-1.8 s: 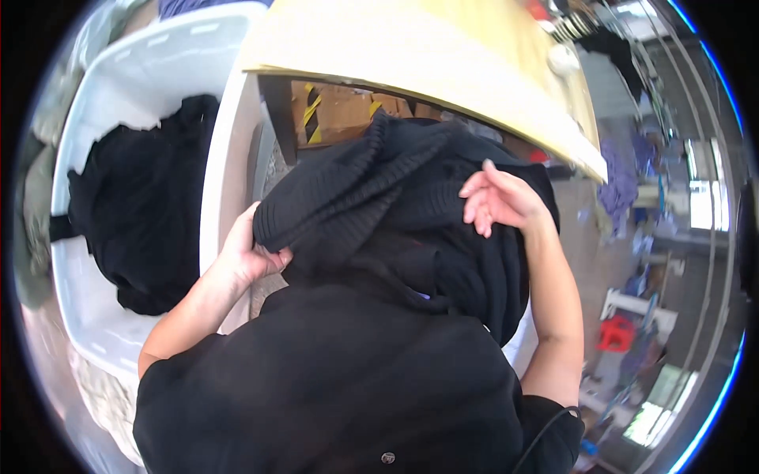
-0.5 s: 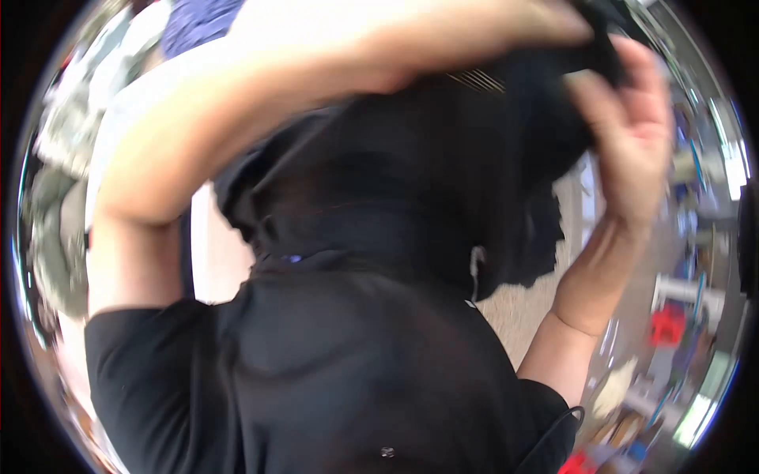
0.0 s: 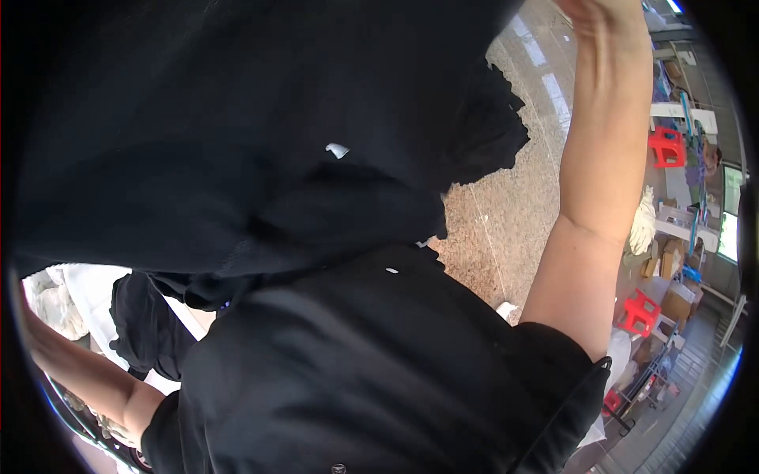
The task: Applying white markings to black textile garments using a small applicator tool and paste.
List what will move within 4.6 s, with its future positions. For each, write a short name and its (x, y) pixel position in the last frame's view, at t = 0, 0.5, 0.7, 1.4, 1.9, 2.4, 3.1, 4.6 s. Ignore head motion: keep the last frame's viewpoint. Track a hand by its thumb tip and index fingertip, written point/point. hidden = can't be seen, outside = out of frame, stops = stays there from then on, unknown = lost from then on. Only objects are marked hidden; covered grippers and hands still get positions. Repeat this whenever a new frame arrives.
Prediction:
black knit garment: (214, 213) (224, 149) (259, 163) (221, 126) (221, 125) (234, 116) (230, 95) (236, 103)

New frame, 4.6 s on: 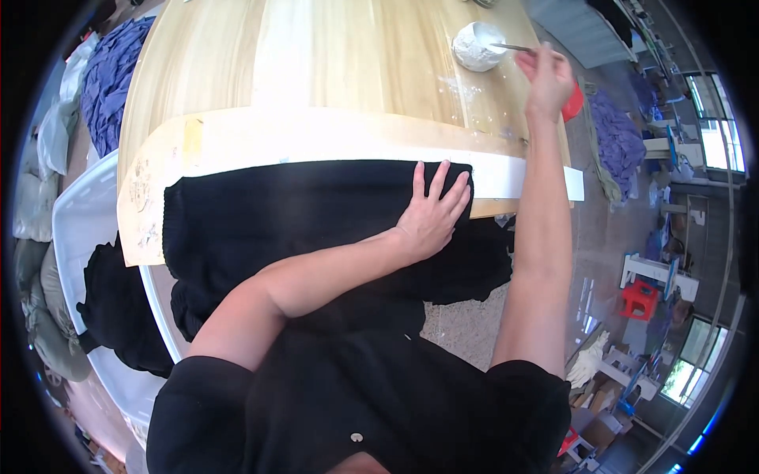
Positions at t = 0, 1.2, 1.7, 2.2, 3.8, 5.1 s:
black knit garment: (308, 213) (292, 216) (286, 221) (282, 233) (280, 158) (196, 203)
thin applicator stick: (514, 47) (427, 168) (356, 164) (258, 173) hidden outside
left hand: (451, 231)/(466, 191) (453, 223)/(462, 191) (458, 197)/(466, 176) (474, 208)/(475, 184) (220, 302)/(217, 291) unknown
right hand: (540, 48)/(533, 51) (436, 168)/(440, 162) (363, 165)/(363, 154) (262, 167)/(261, 160) unknown

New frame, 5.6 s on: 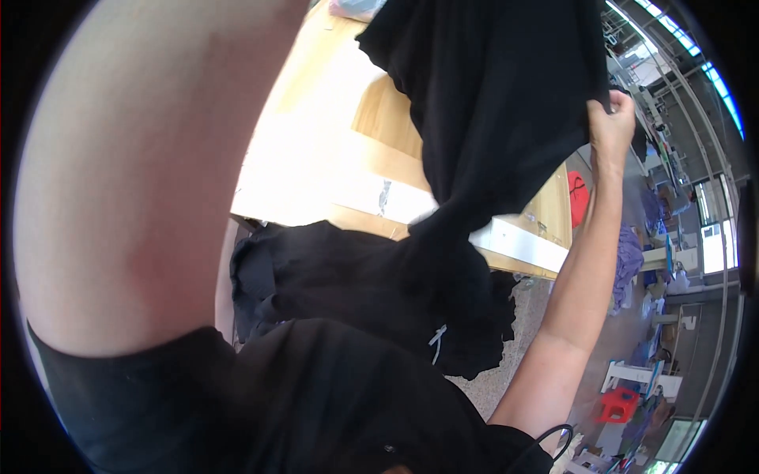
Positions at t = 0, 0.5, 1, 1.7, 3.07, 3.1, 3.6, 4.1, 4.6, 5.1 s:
black knit garment: (498, 101) (469, 122) (437, 97) (380, 144) (404, 151) (403, 152) (405, 156) (394, 154) (396, 164) (393, 164)
thin applicator stick: hidden hidden hidden (505, 211) (511, 216) (510, 217) (514, 218) (550, 152) (540, 145) (529, 233)
right hand: (595, 99)/(607, 94) (594, 171)/(601, 165) (550, 200)/(551, 181) (498, 244)/(488, 222) (507, 241)/(501, 228) (508, 243)/(501, 229) (508, 242)/(501, 229) (552, 154)/(552, 151) (545, 142)/(544, 143) (551, 235)/(551, 234)

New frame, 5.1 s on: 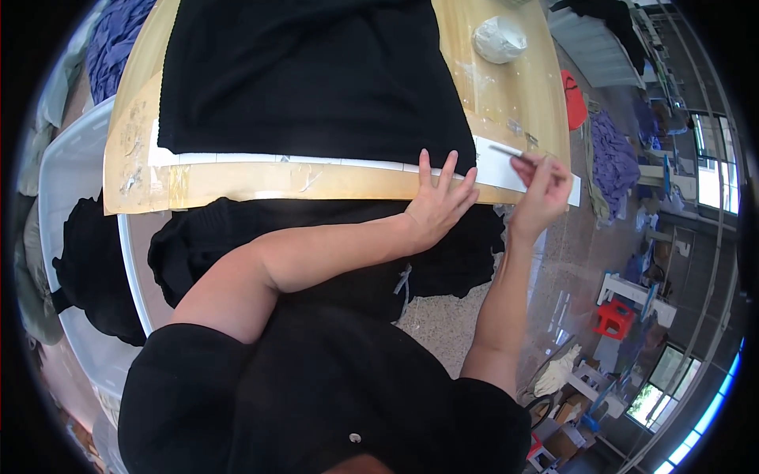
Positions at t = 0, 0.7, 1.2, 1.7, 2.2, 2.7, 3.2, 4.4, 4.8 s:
black knit garment: (311, 81) (314, 84) (309, 84) (309, 63) (309, 60) (317, 75) (281, 50) (99, 268) (94, 308)
thin applicator stick: (514, 155) (439, 158) (368, 144) (288, 128) (230, 105) (547, 48) hidden hidden hidden
left hand: (453, 215)/(476, 191) (451, 211)/(463, 184) (474, 199)/(477, 175) (482, 200)/(484, 178) (479, 206)/(492, 186) (462, 223)/(485, 201) (450, 182)/(465, 155) unknown
right hand: (547, 159)/(546, 157) (455, 162)/(461, 156) (384, 143)/(386, 137) (289, 124)/(292, 114) (261, 77)/(268, 71) (550, 45)/(563, 47) (445, 159)/(445, 154) (347, 210)/(353, 210) (278, 238)/(271, 229)

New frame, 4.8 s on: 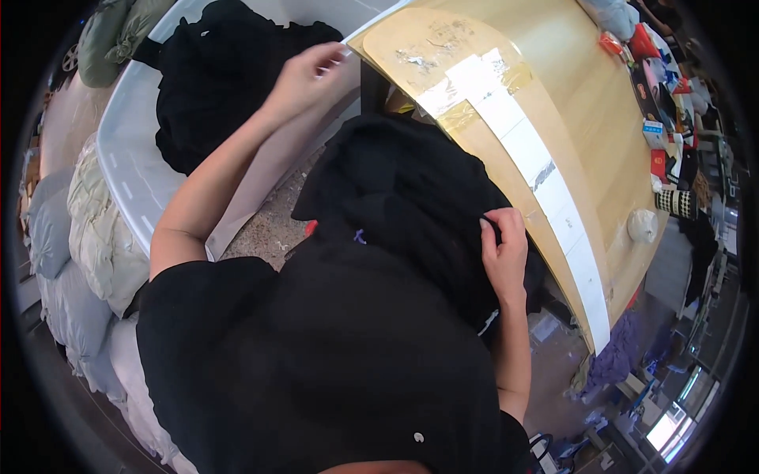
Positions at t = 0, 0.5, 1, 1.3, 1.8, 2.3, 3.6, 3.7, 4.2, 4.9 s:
black knit garment: (409, 190) (413, 200) (368, 178) (389, 184) (418, 226) (454, 245) (473, 189) (475, 183) (441, 227) (440, 221)
left hand: (337, 70)/(345, 50) (319, 214)/(360, 194) (363, 101)/(370, 112) (428, 109)/(434, 125) (406, 104)/(414, 102) (359, 211)/(404, 206) unknown
right hand: (487, 225)/(490, 215) (500, 215)/(500, 215) (440, 240)/(452, 221) (424, 199)/(447, 165) (517, 327)/(512, 321) (554, 317)/(559, 305) (633, 308)/(652, 296) (520, 320)/(540, 296) (557, 258)/(558, 255) (557, 223)/(567, 220)

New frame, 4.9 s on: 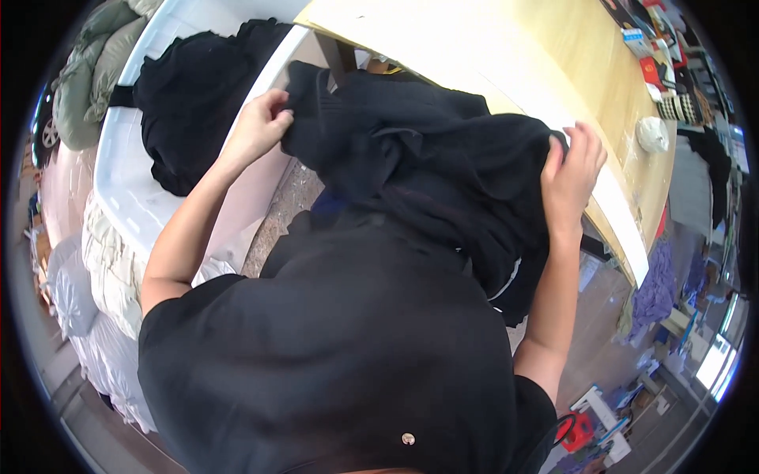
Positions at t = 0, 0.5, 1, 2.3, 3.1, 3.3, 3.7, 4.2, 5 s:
black knit garment: (427, 160) (443, 169) (476, 187) (472, 172) (497, 184) (478, 161) (499, 179) (471, 144) (478, 163)
left hand: (285, 112)/(284, 102) (354, 181)/(369, 176) (369, 183)/(383, 178) (247, 12)/outside (467, 155)/(492, 124) outside (430, 147)/(458, 136) (422, 35)/(419, 32) (481, 23)/(490, 8)
right hand: (559, 141)/(567, 134) (517, 203)/(514, 191) (579, 208)/(573, 190) (561, 255)/(576, 247) (531, 161)/(528, 153) (539, 225)/(536, 211) (623, 258)/(629, 248) (634, 201)/(633, 198) (595, 197)/(603, 197)

